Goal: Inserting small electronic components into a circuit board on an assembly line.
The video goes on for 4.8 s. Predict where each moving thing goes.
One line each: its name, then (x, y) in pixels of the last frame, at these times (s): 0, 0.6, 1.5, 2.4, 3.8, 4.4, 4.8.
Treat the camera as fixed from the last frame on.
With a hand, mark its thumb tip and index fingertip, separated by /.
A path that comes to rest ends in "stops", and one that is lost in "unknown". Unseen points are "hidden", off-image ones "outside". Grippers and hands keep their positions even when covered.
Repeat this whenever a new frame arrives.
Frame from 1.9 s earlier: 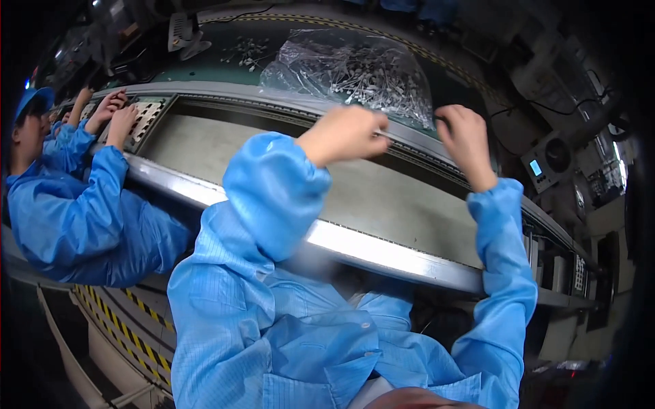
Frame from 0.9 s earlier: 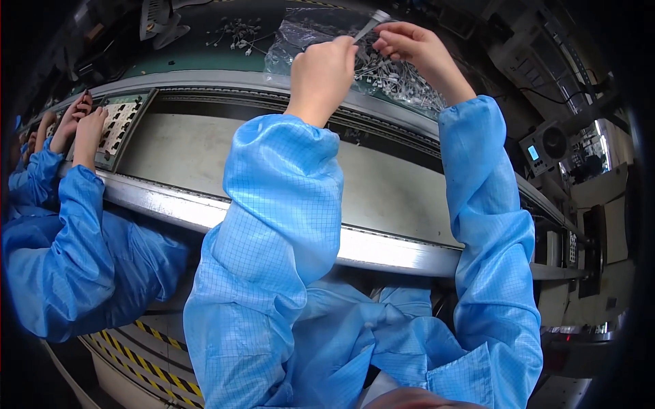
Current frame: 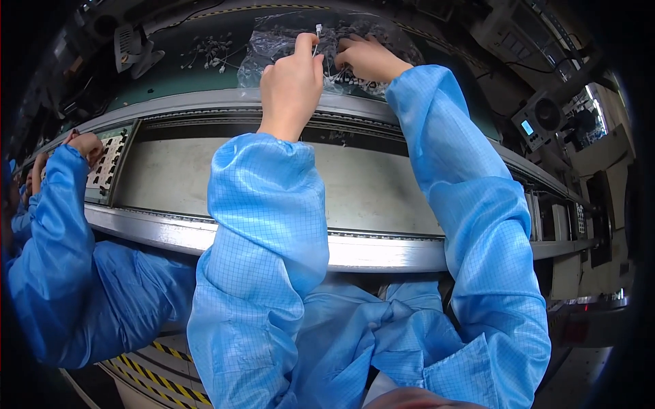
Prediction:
bunch of white connector wires: hidden hidden hidden hidden (381, 43) (382, 23) (396, 7)
right hand: (355, 67)/(342, 68) (339, 49)/(342, 48) (335, 69)/(339, 66) (352, 73)/(361, 64) (381, 25)/(379, 34) (378, 7)/(379, 15) outside

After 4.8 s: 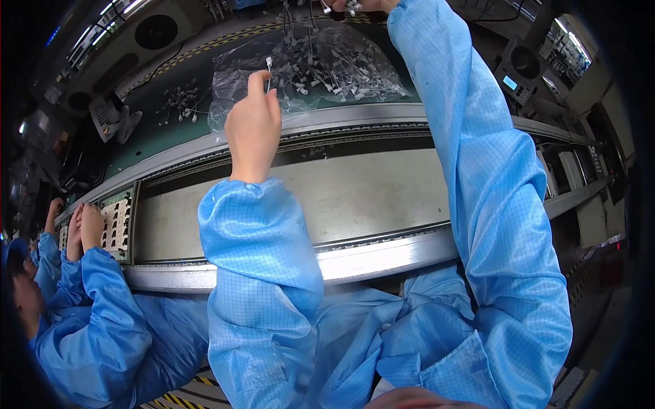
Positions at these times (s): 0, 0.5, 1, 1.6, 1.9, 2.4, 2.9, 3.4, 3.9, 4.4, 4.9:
bunch of white connector wires: (338, 6) (426, 14) (447, 36) (444, 64) (449, 51) (448, 52) (432, 70) (432, 83) stops
short wire with white connector: (269, 75) (273, 76) (269, 80) (271, 78) (274, 77) (272, 80) (273, 78) (275, 77) (274, 79) (302, 60) (272, 81)
left hand: (274, 91)/(267, 79) (275, 93)/(270, 78) (271, 98)/(266, 84) (274, 95)/(269, 83) (275, 95)/(269, 82) (273, 96)/(268, 83) (275, 95)/(270, 82) (276, 94)/(270, 80) (275, 95)/(270, 81) (301, 77)/(298, 61) (272, 100)/(266, 81)
right hand: outside outside (447, 28)/(452, 38) (443, 57)/(444, 61) (447, 47)/(447, 51) (445, 50)/(443, 49) (429, 69)/(429, 49) (434, 77)/(412, 55) (413, 57)/(410, 55) (480, 43)/(481, 36) (456, 70)/(445, 60)

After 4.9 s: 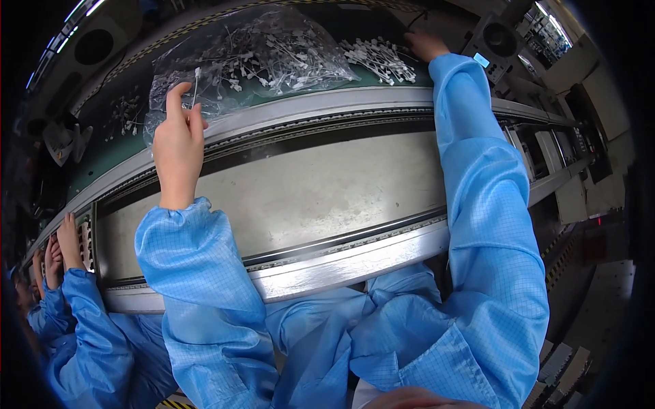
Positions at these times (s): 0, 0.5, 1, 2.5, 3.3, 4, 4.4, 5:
green carrier with circuit board panel: (84, 243) (84, 243) (84, 243) (84, 243) (146, 220) (302, 181) stops
short wire with white connector: (195, 86) (188, 84) (224, 92) (238, 85) (77, 222) (217, 80) (193, 72) (207, 119)
short wire with white connector: hidden hidden (377, 35) (255, 47) (78, 221) (220, 83) (242, 101) (265, 121)
left hand: (196, 107)/(189, 88) (194, 101)/(184, 89) (222, 86)/(210, 88) (271, 88)/(277, 110) (88, 226)/(96, 236) (236, 86)/(283, 91) (214, 89)/(230, 82) (205, 131)/(202, 120)
right hand: (414, 46)/(402, 36) (428, 22)/(428, 16) (399, 54)/(405, 58) (254, 57)/(249, 50) (367, 17)/(372, 8) (289, 116)/(281, 95) (297, 91)/(295, 79) (291, 137)/(291, 130)

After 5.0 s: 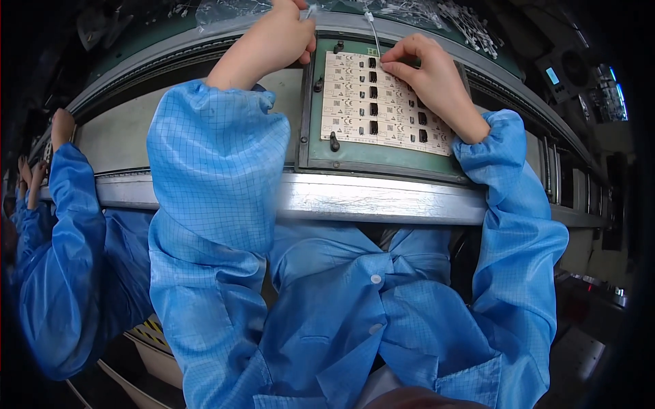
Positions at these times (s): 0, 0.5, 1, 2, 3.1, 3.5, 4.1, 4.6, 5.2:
short wire with white connector: (308, 13) (334, 7) (341, 14) (330, 31) (334, 36) hidden hidden hidden (361, 38)
short wire with white connector: (375, 37) (377, 36) (375, 41) (389, 45) stops
short wire with white connector: hidden hidden hidden hidden hidden hidden (484, 56) (446, 67) (454, 65)
left hand: (304, 23)/(300, 13) (339, 8)/(343, 8) (341, 19)/(341, 19) (318, 57)/(318, 52) (314, 66)/(318, 61) (383, 34)/(386, 25) (444, 44)/(437, 40) (441, 43)/(443, 39) (384, 19)/(388, 16)
right hand: (391, 62)/(392, 56) (387, 65)/(387, 61) (393, 73)/(386, 68) (468, 53)/(470, 53) (518, 56)/(513, 48) (505, 59)/(500, 55) (475, 63)/(477, 59) (452, 66)/(451, 59) (426, 63)/(426, 59)

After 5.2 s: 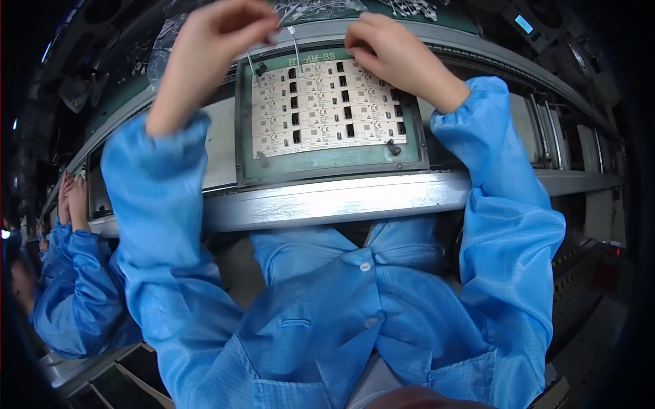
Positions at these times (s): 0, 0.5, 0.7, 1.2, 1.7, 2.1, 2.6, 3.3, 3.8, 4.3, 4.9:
short wire with white connector: (372, 41) (375, 35) (375, 40) (333, 39) (339, 40) (344, 40) stops
short wire with white connector: (272, 37) (257, 64) (251, 68) (252, 69) (254, 67) (267, 70) stops
short wire with white connector: hidden hidden hidden hidden hidden hidden hidden hidden (306, 44) (307, 54) (315, 55)
short wire with white connector: hidden hidden hidden hidden hidden hidden hidden hidden (339, 32) (354, 36) (371, 26)
left hand: (281, 23)/(288, 17) (255, 95)/(254, 93) (252, 95)/(250, 93) (254, 101)/(254, 96) (254, 86)/(251, 83) (234, 94)/(220, 120) (298, 15)/(304, 10) outside (309, 77)/(314, 75) (310, 87)/(310, 84) (316, 94)/(312, 84)
right hand: (358, 47)/(358, 43) (382, 15)/(378, 5) (380, 16)/(374, 13) (361, 56)/(360, 51) (365, 66)/(362, 61) (410, 17)/(408, 12) outside outside (388, 52)/(390, 49) (396, 41)/(403, 40) (392, 44)/(395, 39)

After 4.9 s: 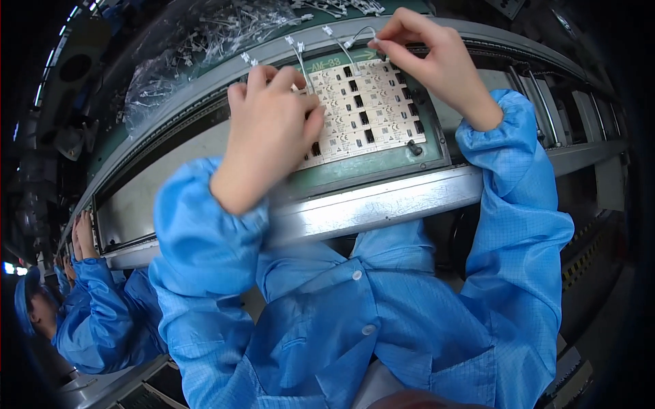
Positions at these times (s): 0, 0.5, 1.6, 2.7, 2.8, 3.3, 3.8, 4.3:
short wire with white connector: (362, 32) (346, 56) (339, 63) (350, 69) stops
short wire with white connector: hidden hidden (249, 66) (272, 90) (262, 100) (266, 102) (269, 104) (272, 106)
short wire with white connector: hidden hidden hidden hidden hidden (364, 57) (358, 72) (358, 72)
left hand: (312, 106)/(307, 97) (259, 33)/(255, 25) (235, 87)/(237, 71) (268, 134)/(268, 128) (270, 144)/(269, 137) (340, 11)/(335, 9) (340, 8)/(341, 7) outside
right hand: (381, 44)/(383, 38) (360, 78)/(361, 71) (386, 92)/(382, 84) outside (393, 2)/outside (381, 80)/(380, 71) (380, 97)/(378, 89) (382, 98)/(381, 92)

